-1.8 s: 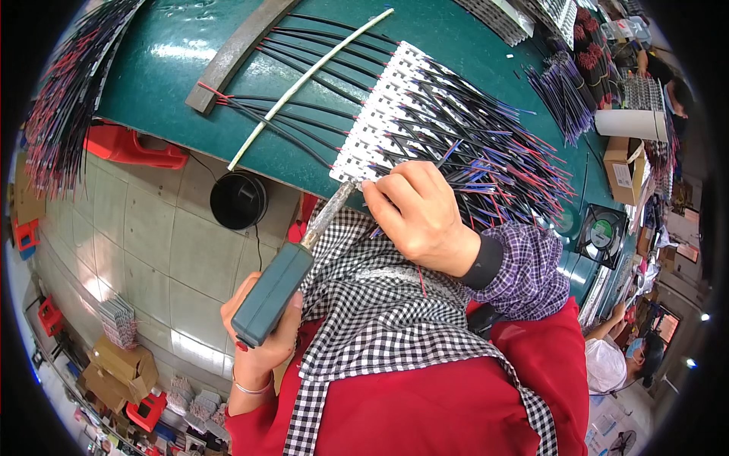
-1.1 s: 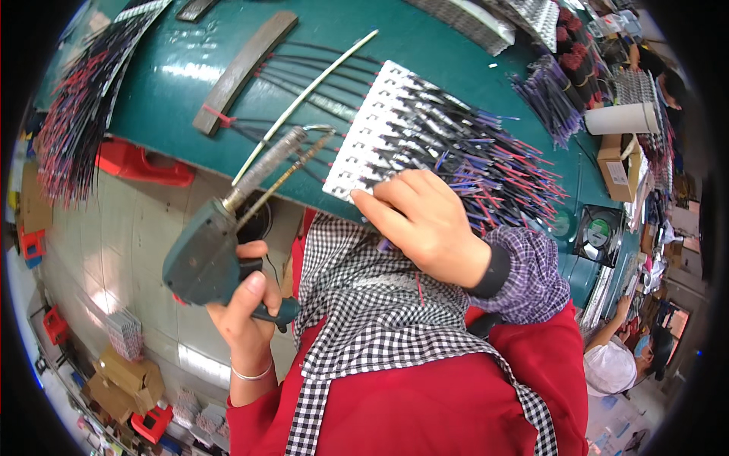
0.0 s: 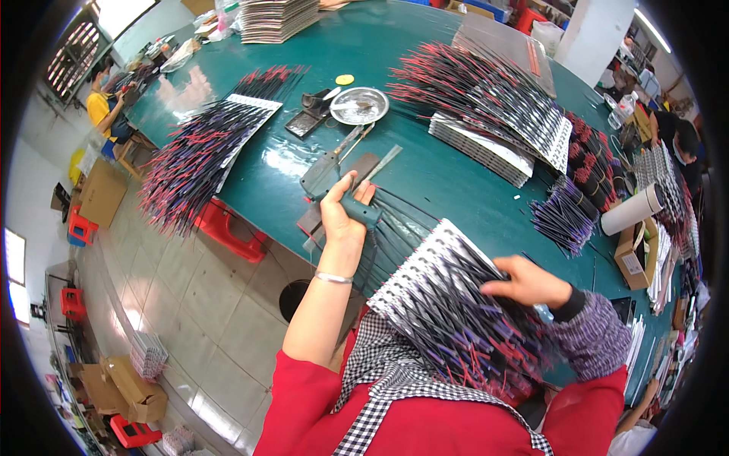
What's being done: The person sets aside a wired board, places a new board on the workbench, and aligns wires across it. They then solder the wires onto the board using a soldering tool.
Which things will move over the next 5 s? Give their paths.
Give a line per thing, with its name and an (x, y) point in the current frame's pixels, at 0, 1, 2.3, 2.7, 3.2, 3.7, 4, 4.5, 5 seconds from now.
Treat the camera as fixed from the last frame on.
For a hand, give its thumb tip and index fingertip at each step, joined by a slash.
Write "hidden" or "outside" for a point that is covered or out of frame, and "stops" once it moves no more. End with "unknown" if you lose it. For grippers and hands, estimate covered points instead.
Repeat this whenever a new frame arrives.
teal soldering gun: (327, 177) (190, 360) (294, 203) (257, 227) (209, 278) hidden hidden hidden hidden
white circuit board with red- and purple-tipped wires: (456, 302) (223, 134) stops
white circuit board with red-tipped wires: (501, 100) (501, 100) (512, 146) (438, 262) (424, 277) stops
dark metal weight bar: (336, 196) (336, 196) (336, 196) (336, 196) (322, 208) (322, 202) (319, 203) (276, 145) (363, 217)
left hand: (344, 176)/(349, 175) (202, 348)/(194, 337) (299, 199)/(309, 194) (250, 207)/(260, 199) (228, 274)/(228, 260) (226, 261)/(229, 251) (220, 256)/(223, 247) (216, 280)/(212, 275) (223, 273)/(227, 259)
right hand: (482, 291)/(491, 284) (259, 115)/(270, 103) (520, 209)/(519, 171) (432, 337)/(442, 296) (329, 203)/(324, 198) (314, 200)/(306, 198) (312, 198)/(309, 191) (261, 155)/(261, 147) (348, 237)/(347, 224)

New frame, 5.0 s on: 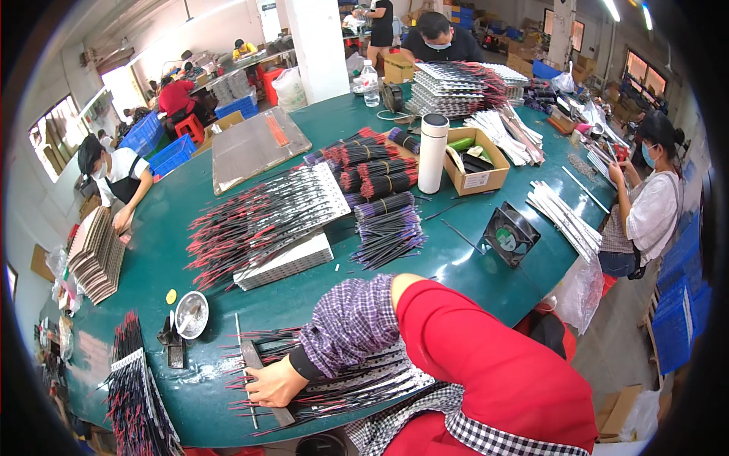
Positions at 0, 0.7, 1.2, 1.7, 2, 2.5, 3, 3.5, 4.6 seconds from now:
teal soldering gun: hidden hidden (211, 430) (269, 415) (278, 412) (282, 407) (296, 399) (331, 395) (359, 393)
white circuit board with red-tipped wires: (347, 378) (333, 358) (323, 364) stops
dark metal weight bar: (263, 384) (243, 374) stops
bunch of purple-tipped black wires: hidden hidden hidden (391, 246) (385, 240) (413, 219) (404, 285) (409, 302) (407, 300)
left hand: outside outside (245, 437)/(225, 416) (305, 417)/(284, 406) (315, 415)/(284, 402) (317, 412)/(285, 399) (333, 405)/(300, 391) (360, 398)/(338, 385) (374, 398)/(366, 388)
right hand: (273, 401)/(264, 394) (348, 415)/(319, 403) (393, 297)/(376, 276) (373, 259)/(372, 250) (380, 246)/(375, 239) (402, 233)/(400, 223) (388, 294)/(379, 287) (396, 313)/(382, 305) (391, 320)/(382, 312)

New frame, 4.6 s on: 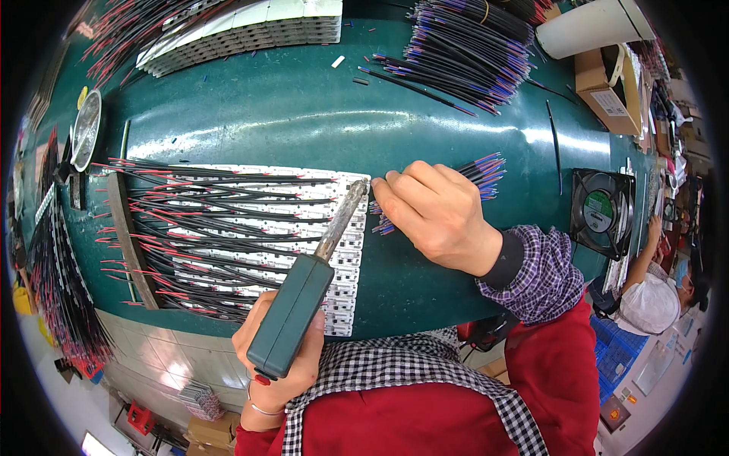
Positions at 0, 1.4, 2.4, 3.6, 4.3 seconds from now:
teal soldering gun: (294, 308) (292, 307) (272, 322) (279, 332) (299, 321)
bunch of purple-tipped black wires: (440, 194) (436, 191) (437, 215) stops
left hand: (313, 321)/(307, 306) (310, 322)/(302, 311) (304, 333)/(284, 300) (305, 334)/(293, 318) (315, 333)/(309, 322)
right hand: (394, 208)/(387, 190) (392, 207)/(389, 193) (396, 218)/(385, 196) (392, 223)/(385, 206) (388, 228)/(383, 211)

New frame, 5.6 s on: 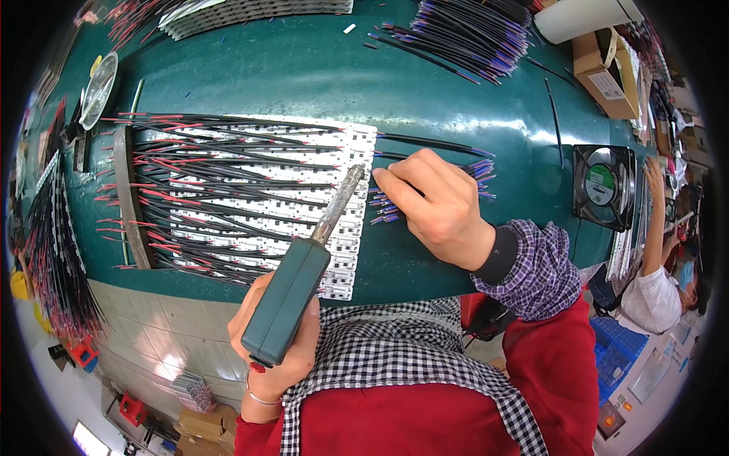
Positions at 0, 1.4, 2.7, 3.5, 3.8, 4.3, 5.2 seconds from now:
teal soldering gun: (289, 294) (297, 293) (286, 304) (282, 312) (290, 307) (266, 324) (273, 329)
bunch of purple-tipped black wires: (433, 192) (433, 187) (436, 208) stops
left hand: (308, 306)/(299, 287) (307, 311)/(304, 301) (308, 317)/(294, 289) (307, 320)/(298, 308) (311, 317)/(301, 306) (294, 328)/(282, 317) (303, 331)/(291, 314)
right hand: (397, 196)/(390, 175) (391, 195)/(386, 181) (396, 213)/(387, 195) (395, 216)/(388, 197) (402, 211)/(384, 195) (395, 215)/(388, 198) (391, 218)/(388, 201)

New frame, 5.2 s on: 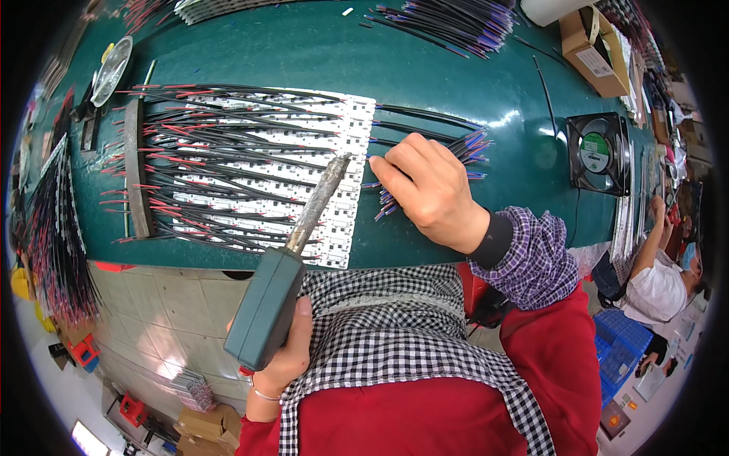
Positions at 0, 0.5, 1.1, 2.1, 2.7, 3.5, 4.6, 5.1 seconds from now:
teal soldering gun: (269, 301) (268, 293) (287, 287) (288, 294) (287, 301) (287, 299) (272, 308) (286, 289)
bunch of purple-tipped black wires: (432, 173) (432, 194) (424, 192) (425, 193) (424, 197) (423, 193) (428, 200) (429, 206)
left hand: (300, 304)/(288, 285) (297, 302)/(282, 274) (307, 296)/(296, 279) (304, 303)/(298, 291) (307, 310)/(301, 301) (304, 305)/(298, 295) (297, 313)/(283, 284) (305, 297)/(295, 280)
right hand: (389, 184)/(384, 165) (392, 196)/(377, 162) (389, 197)/(380, 177) (388, 199)/(382, 181) (383, 205)/(378, 187) (384, 204)/(379, 184) (398, 204)/(386, 178) (392, 200)/(381, 175)

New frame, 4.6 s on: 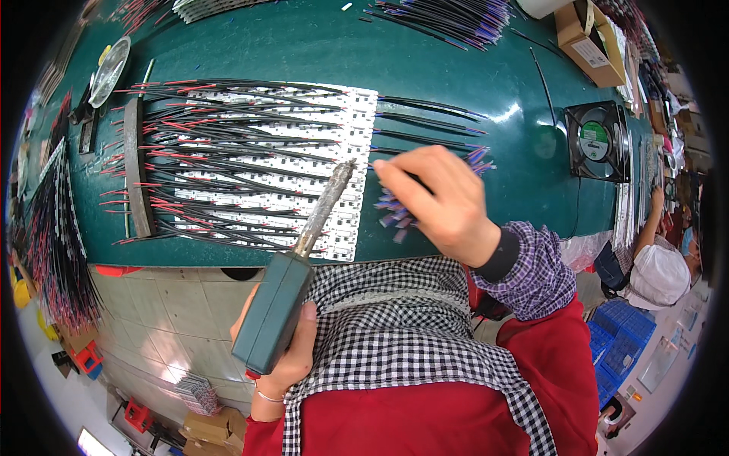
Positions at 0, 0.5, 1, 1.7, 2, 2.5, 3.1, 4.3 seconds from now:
teal soldering gun: (277, 306) (290, 285) (298, 282) (257, 291) (259, 292) (279, 297) (284, 297) (267, 311)
bunch of purple-tipped black wires: (433, 190) (433, 196) (424, 198) stops
left hand: (303, 310)/(287, 280) (309, 293)/(300, 276) (310, 293)/(306, 282) (300, 303)/(276, 273) (296, 305)/(268, 276) (302, 303)/(289, 284) (303, 306)/(293, 291) (295, 314)/(283, 302)
right hand: (402, 195)/(390, 169) (395, 192)/(384, 167) (392, 191)/(378, 165) (393, 192)/(378, 162) (395, 209)/(377, 171) (386, 207)/(378, 184) (387, 207)/(377, 186) (384, 207)/(379, 192)

